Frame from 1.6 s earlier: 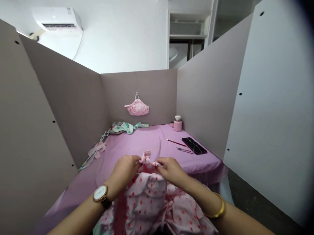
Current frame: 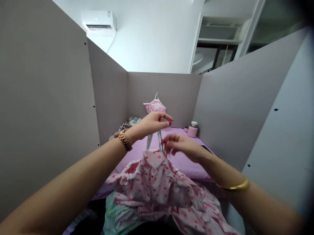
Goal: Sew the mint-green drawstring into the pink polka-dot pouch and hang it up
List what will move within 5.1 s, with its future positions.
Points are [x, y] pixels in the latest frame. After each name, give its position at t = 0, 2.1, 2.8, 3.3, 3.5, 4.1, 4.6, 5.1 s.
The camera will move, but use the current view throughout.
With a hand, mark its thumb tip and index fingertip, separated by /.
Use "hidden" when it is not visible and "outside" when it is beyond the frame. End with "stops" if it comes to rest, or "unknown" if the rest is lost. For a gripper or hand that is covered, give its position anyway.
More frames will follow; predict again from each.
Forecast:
pink polka-dot pouch with mint-green straps: [153, 180] [149, 159] [156, 167] [174, 146] [179, 148] [174, 151] [177, 162] [157, 165]
left hand: [171, 124]/[174, 122] [156, 156]/[157, 154] unknown
right hand: [160, 147]/[158, 143] [156, 124]/[158, 124] [165, 121]/[165, 122] [170, 111]/[172, 109] [173, 108]/[174, 110] [170, 107]/[169, 109] [171, 117]/[169, 113] [175, 115]/[172, 112]

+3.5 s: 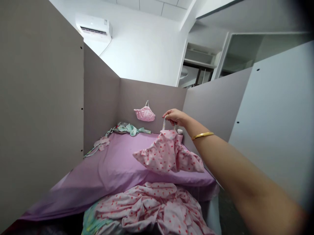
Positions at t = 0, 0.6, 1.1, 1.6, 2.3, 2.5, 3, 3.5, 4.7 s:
pink polka-dot pouch with mint-green straps: [166, 153] [161, 156] [164, 165] [146, 169] [143, 166] [145, 171] [149, 183] [144, 164] [139, 163]
right hand: [162, 116]/[163, 118] [160, 115]/[158, 117] [161, 124]/[159, 120] [164, 122]/[161, 119] [168, 124]/[165, 127] [167, 126]/[163, 131] [177, 152]/[174, 150] [177, 146]/[178, 145] [169, 151]/[168, 147]

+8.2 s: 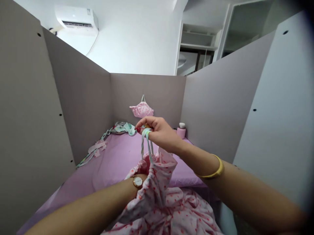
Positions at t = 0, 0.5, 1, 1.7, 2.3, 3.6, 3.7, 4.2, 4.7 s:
pink polka-dot pouch with mint-green straps: [153, 181] [135, 191] [145, 186] [173, 197] [158, 207] [168, 203] [169, 202] [164, 208] [154, 207]
right hand: [139, 133]/[135, 132] [125, 153]/[126, 152] [153, 120]/[151, 129] [166, 128]/[165, 137] [157, 142]/[155, 145] [167, 176]/[164, 176] [170, 179]/[165, 178] [154, 173]/[150, 171] [146, 155]/[149, 152]

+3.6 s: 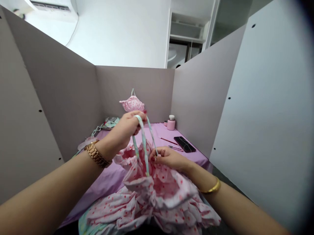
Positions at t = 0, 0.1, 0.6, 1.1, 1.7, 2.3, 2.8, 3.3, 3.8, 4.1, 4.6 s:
pink polka-dot pouch with mint-green straps: [152, 180] [153, 179] [149, 183] [140, 184] [133, 167] [145, 181] [138, 183] [128, 183] [141, 175] [146, 171] [135, 184]
left hand: [148, 116]/[145, 123] [144, 114]/[142, 121] [159, 129]/[154, 136] [142, 127]/[140, 132] [133, 123]/[133, 115] [137, 155]/[138, 160] [139, 156]/[143, 159] [130, 153]/[130, 155] [105, 164]/[106, 163] [117, 166]/[120, 163] [100, 184]/[102, 177]
right hand: [153, 159]/[151, 160] [155, 161]/[152, 162] [141, 157]/[138, 157] [133, 142]/[136, 140] [132, 127]/[135, 125] [125, 133]/[128, 132] [120, 140]/[123, 139] [125, 160]/[130, 154] [134, 137]/[140, 135] [143, 132]/[148, 132] [135, 145]/[142, 146]

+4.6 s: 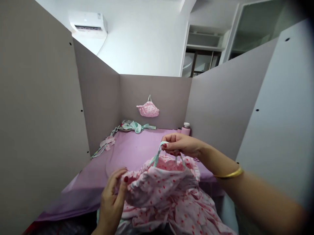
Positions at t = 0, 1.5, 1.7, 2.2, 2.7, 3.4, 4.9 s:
pink polka-dot pouch with mint-green straps: [159, 183] [155, 214] [155, 212] [155, 184] [166, 180] [155, 201] [152, 169]
right hand: [163, 147]/[167, 149] [129, 192]/[142, 188] [133, 184]/[144, 182] [142, 139]/[157, 146] [157, 120]/[166, 129] [162, 139]/[171, 146] [161, 121]/[167, 125]

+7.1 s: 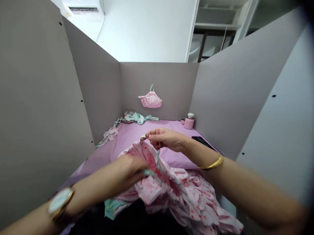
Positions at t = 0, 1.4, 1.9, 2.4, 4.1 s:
pink polka-dot pouch with mint-green straps: [152, 176] [174, 211] [162, 151] [160, 119] [158, 112]
right hand: [144, 137]/[145, 143] [107, 183]/[115, 181] [144, 112]/[147, 113] [152, 97]/[156, 98] unknown

